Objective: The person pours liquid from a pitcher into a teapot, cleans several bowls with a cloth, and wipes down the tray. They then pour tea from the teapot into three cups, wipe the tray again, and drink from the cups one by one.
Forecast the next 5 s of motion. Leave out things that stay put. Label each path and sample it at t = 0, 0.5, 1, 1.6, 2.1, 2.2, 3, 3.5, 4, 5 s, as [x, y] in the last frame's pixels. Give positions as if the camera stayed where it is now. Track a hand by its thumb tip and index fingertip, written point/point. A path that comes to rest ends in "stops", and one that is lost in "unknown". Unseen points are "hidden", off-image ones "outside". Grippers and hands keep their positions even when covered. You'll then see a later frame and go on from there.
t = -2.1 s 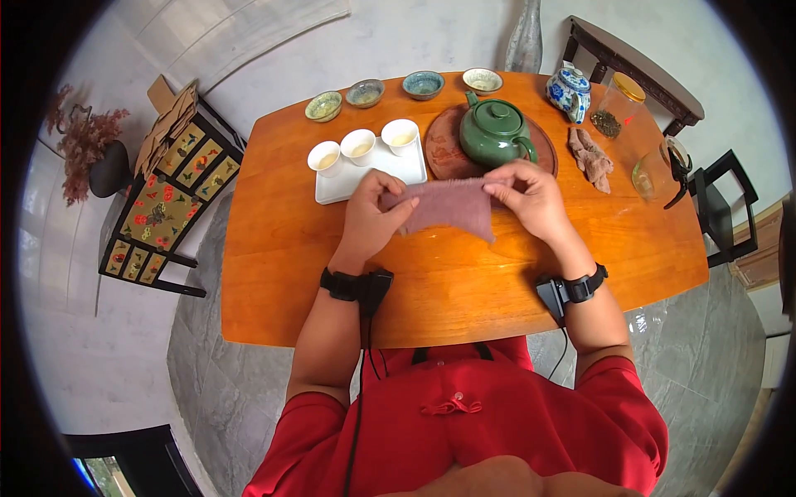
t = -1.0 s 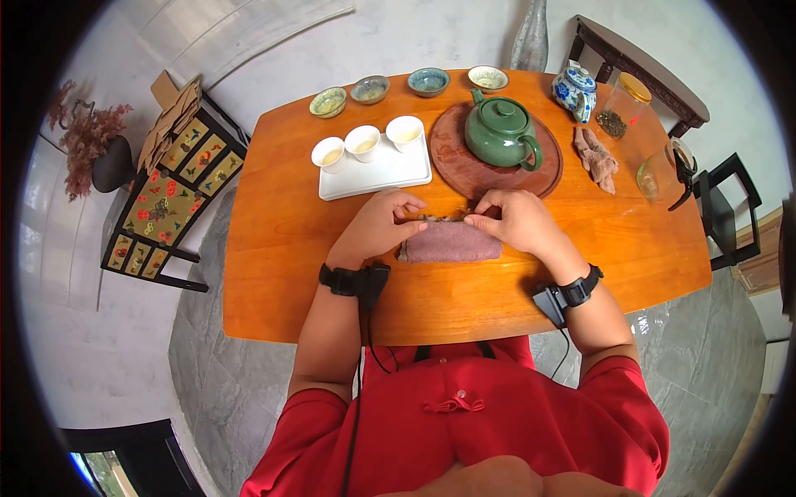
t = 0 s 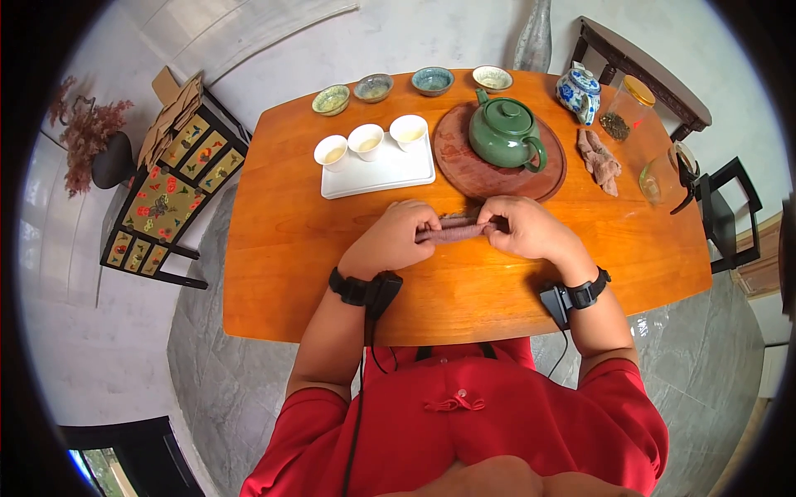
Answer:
small mauve tea cloth: [455, 231] [457, 224] [459, 223] [470, 204] [451, 222] [451, 217] [466, 193] [474, 177] stops
left hand: [428, 243]/[433, 230] [425, 220]/[429, 206] [438, 230]/[440, 212] [453, 222]/[451, 219] [440, 203]/[456, 209] [440, 200]/[456, 204] [455, 209]/[452, 186] [449, 212]/[450, 195] [449, 211]/[452, 199] [464, 225]/[435, 236]
right hand: [493, 233]/[488, 221] [488, 218]/[486, 202] [489, 232]/[482, 215] [494, 185]/[500, 166] [467, 249]/[462, 232] [466, 247]/[461, 233] [475, 211]/[475, 184] [494, 192]/[492, 178] [492, 191]/[486, 176] [496, 189]/[492, 181]

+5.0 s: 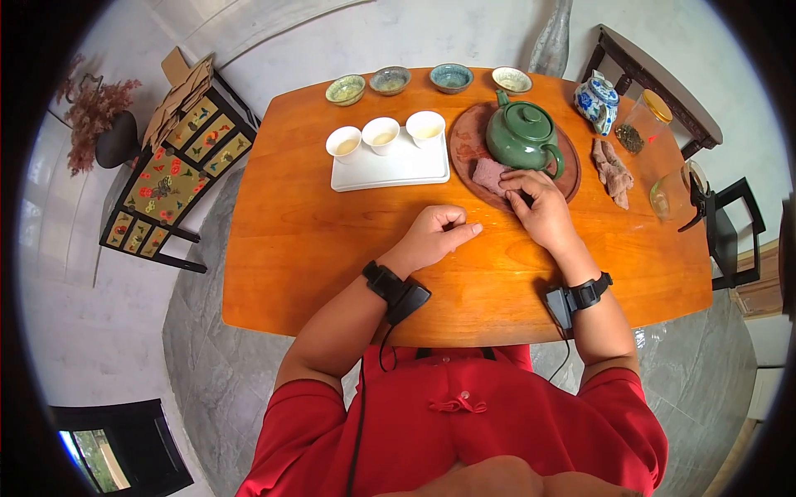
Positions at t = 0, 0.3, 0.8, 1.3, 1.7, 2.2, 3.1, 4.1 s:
left hand: [478, 228]/[448, 238] [475, 227]/[447, 240] [474, 224]/[446, 239] [475, 226]/[443, 234] [469, 223]/[448, 238] [465, 219]/[443, 232] [475, 214]/[456, 223] [479, 219]/[459, 229]

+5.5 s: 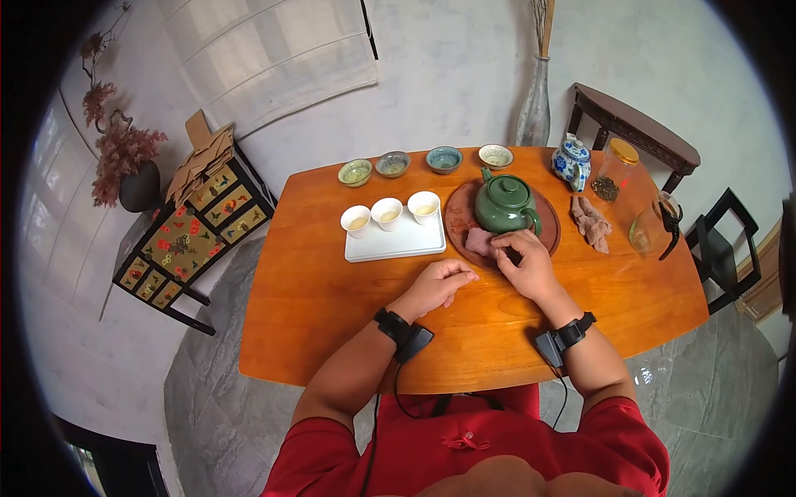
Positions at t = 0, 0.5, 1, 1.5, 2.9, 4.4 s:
left hand: [472, 271]/[475, 280] [481, 289]/[476, 299] [479, 286]/[478, 299] [477, 289]/[476, 299] [477, 291]/[472, 301] [482, 299]/[480, 300]
right hand: [501, 251]/[500, 245] [474, 292]/[477, 295] stops

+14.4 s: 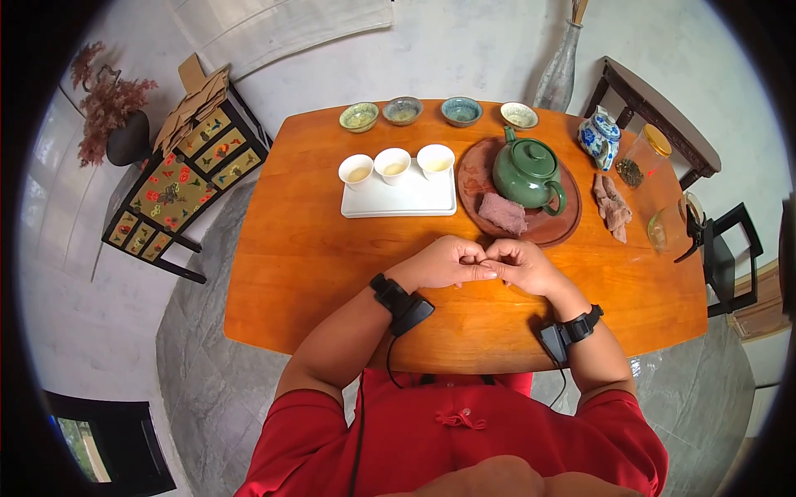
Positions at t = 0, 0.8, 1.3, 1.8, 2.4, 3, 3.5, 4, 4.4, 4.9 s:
left hand: [491, 274]/[485, 275] [492, 275]/[486, 275] [491, 275]/[486, 275] [491, 274]/[486, 274] [491, 273]/[484, 274] [491, 271]/[485, 273] [492, 279]/[492, 274] [491, 263]/[483, 270] [495, 261]/[483, 273] [563, 371]/[550, 369]
right hand: [485, 267]/[484, 266] [485, 268]/[485, 266] [485, 268]/[485, 267] [485, 266]/[486, 265] [485, 266]/[485, 265] [488, 270]/[484, 263] [484, 265]/[492, 267] [487, 256]/[485, 264] [491, 254]/[492, 267] [502, 249]/[494, 254]

